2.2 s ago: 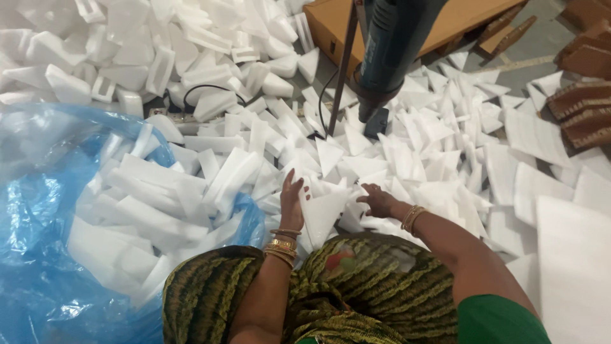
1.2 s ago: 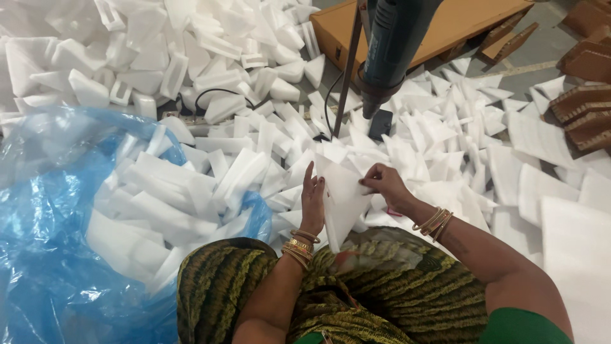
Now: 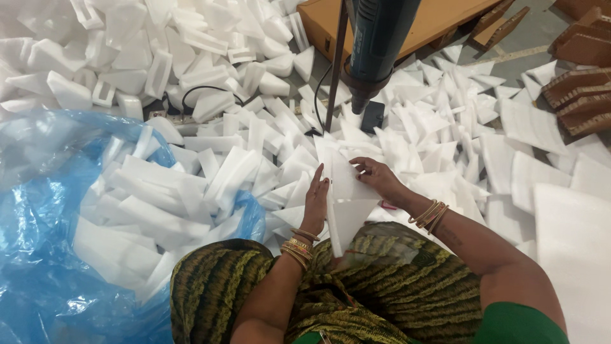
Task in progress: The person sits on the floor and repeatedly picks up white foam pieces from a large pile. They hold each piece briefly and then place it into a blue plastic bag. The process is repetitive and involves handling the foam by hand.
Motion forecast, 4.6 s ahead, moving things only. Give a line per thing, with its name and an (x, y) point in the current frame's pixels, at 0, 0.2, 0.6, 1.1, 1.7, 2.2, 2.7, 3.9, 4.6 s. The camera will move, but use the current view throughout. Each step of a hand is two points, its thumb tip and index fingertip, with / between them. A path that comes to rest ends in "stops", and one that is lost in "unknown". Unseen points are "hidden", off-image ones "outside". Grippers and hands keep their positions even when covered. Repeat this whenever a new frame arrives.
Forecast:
white foam corner piece: (346, 212) (348, 211) (360, 198) (363, 175) (357, 208) (349, 193) (350, 169) (328, 210) (348, 189)
white foam triangle: (347, 178) (350, 177) (364, 164) (368, 143) (365, 175) (359, 164) (361, 143) (333, 185) (360, 165)
left hand: (328, 182)/(323, 166) (330, 181)/(326, 165) (340, 161)/(341, 149) (344, 139)/(345, 125) (345, 183)/(340, 162) (341, 178)/(344, 166) (345, 148)/(344, 133) (338, 206)/(353, 194) (333, 197)/(321, 177)
right hand: (357, 178)/(350, 165) (359, 178)/(351, 164) (373, 161)/(364, 148) (375, 137)/(368, 124) (365, 169)/(360, 155) (362, 181)/(361, 163) (364, 156)/(365, 139) (370, 176)/(352, 160) (383, 152)/(387, 141)

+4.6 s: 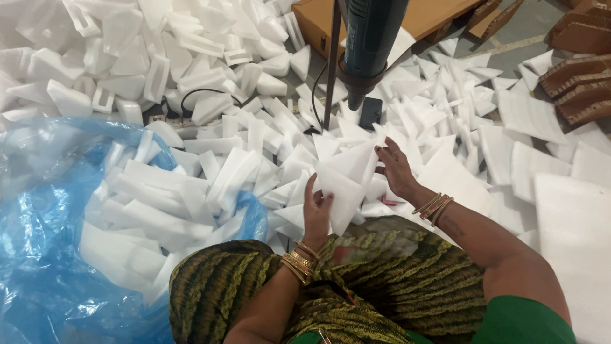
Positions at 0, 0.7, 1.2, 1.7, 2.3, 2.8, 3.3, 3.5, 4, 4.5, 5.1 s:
white foam corner piece: (344, 186) (359, 202) (350, 162) (347, 151) (364, 204) (356, 192) (344, 191) (352, 195) (359, 193) (339, 135) (356, 196)
left hand: (328, 195)/(317, 176) (354, 207)/(346, 175) (343, 161)/(338, 133) (341, 146)/(336, 119) (362, 203)/(357, 171) (341, 186)/(341, 167) (335, 183)/(325, 159) (347, 191)/(339, 165) (354, 197)/(348, 165) (335, 128)/(331, 101) (354, 195)/(349, 166)
right hand: (378, 149)/(382, 138) (360, 164)/(346, 163) (356, 125)/(346, 133) (353, 114)/(343, 118) (368, 161)/(350, 158) (353, 183)/(354, 146) (360, 172)/(362, 148) (367, 164)/(360, 156) (366, 159)/(355, 155) (349, 96)/(341, 99) (360, 157)/(345, 152)

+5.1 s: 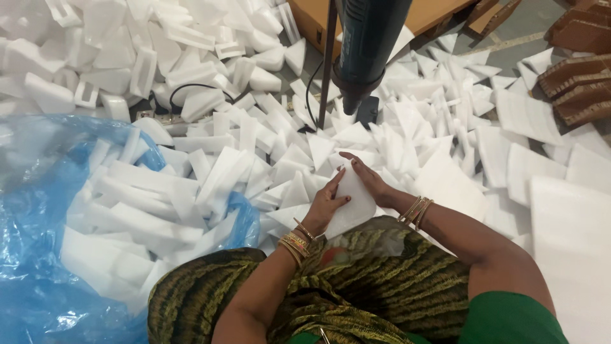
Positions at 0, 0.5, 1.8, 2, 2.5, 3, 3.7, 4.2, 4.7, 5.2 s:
white foam corner piece: (351, 201) (339, 206) hidden hidden hidden hidden hidden hidden hidden hidden
white foam triangle: hidden hidden hidden hidden hidden hidden hidden (384, 212) (383, 193) (370, 196)
left hand: (349, 200)/(344, 169) (339, 204)/(342, 171) (206, 212)/(189, 196) (209, 250)/(196, 231) (184, 242)/(181, 231) (222, 213)/(223, 213) (189, 230)/(168, 208) (204, 222)/(186, 207) (226, 234)/(209, 214) (259, 226)/(258, 199)
right hand: (355, 161)/(341, 155) (353, 182)/(341, 166) (363, 215)/(353, 202) (335, 203)/(322, 184) (313, 203)/(320, 170) (317, 212)/(324, 197) (371, 214)/(363, 206) (397, 211)/(392, 196) (396, 202)/(393, 185) (377, 197)/(375, 186)

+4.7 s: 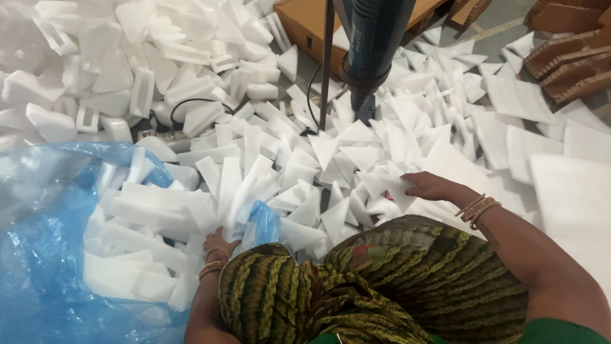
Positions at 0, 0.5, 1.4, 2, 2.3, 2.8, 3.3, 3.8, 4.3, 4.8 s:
long white foam strip: hidden (284, 208) (359, 199) (342, 209) (345, 209) (348, 211) (353, 210) (354, 150) (357, 195) (331, 196)
white foam triangle: (393, 186) (382, 190) (363, 191) (362, 183) (366, 182) (367, 181) (370, 178) (369, 139) (371, 162) (341, 179)
left hand: (241, 242)/(221, 225) (275, 231)/(270, 205) (350, 201)/(342, 196) (336, 190)/(324, 164) (342, 194)/(331, 166) (344, 196)/(334, 168) (349, 195)/(337, 167) (351, 134)/(345, 113) (347, 172)/(341, 151) (320, 180)/(311, 163)
right hand: (408, 193)/(402, 177) (390, 190)/(385, 179) (361, 188)/(352, 179) (361, 183)/(354, 164) (363, 182)/(353, 161) (365, 180)/(356, 158) (370, 180)/(360, 160) (367, 124)/(359, 112) (371, 161)/(361, 144) (346, 179)/(339, 156)

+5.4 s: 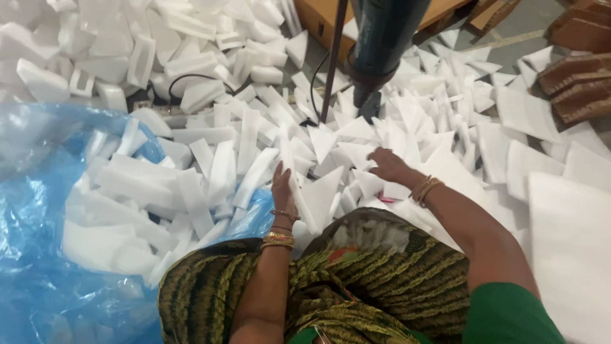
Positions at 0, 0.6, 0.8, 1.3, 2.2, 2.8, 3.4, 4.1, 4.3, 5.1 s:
long white foam strip: (296, 186) (308, 197) (307, 196) (324, 198) (341, 188) (353, 167) (341, 205) (340, 185) (339, 165) (337, 185)
white foam triangle: (322, 194) (328, 210) (326, 211) (345, 212) (358, 201) (369, 185) (360, 215) hidden hidden hidden
white foam triangle: hidden hidden (361, 170) (349, 173) (357, 163) (369, 145) (359, 178) (356, 165) (355, 142) (354, 163)
left hand: (288, 172)/(284, 161) (301, 178)/(300, 169) (302, 178)/(297, 169) (321, 181)/(312, 160) (334, 164)/(332, 145) (348, 140)/(346, 127) (343, 183)/(330, 160) (343, 179)/(334, 154) (333, 156)/(344, 146) (342, 195)/(328, 157)
right hand: (368, 172)/(365, 159) (373, 205)/(367, 195) (370, 187)/(366, 183) (361, 170)/(352, 156) (364, 161)/(355, 149) (379, 142)/(369, 129) (360, 170)/(354, 158) (360, 184)/(357, 162) (362, 162)/(362, 143) (359, 184)/(354, 165)

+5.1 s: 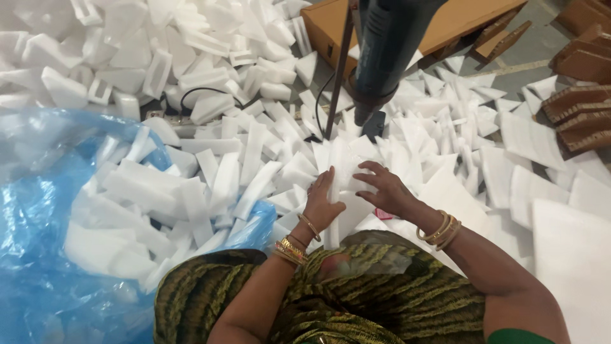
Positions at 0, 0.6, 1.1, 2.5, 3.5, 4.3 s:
long white foam strip: (337, 196) (327, 211) (334, 201) (351, 213) (341, 153) (354, 204)
white foam triangle: (355, 175) (344, 191) (347, 196) hidden hidden hidden
left hand: (342, 206)/(330, 168) (339, 209)/(317, 169) (322, 194)/(316, 168) (342, 211)/(336, 182) (338, 140)/(338, 115) (351, 194)/(347, 169)
right hand: (359, 196)/(355, 177) (350, 199)/(345, 169) (346, 201)/(339, 175) (363, 177)/(353, 175) (359, 117)/(348, 116) (363, 167)/(349, 156)

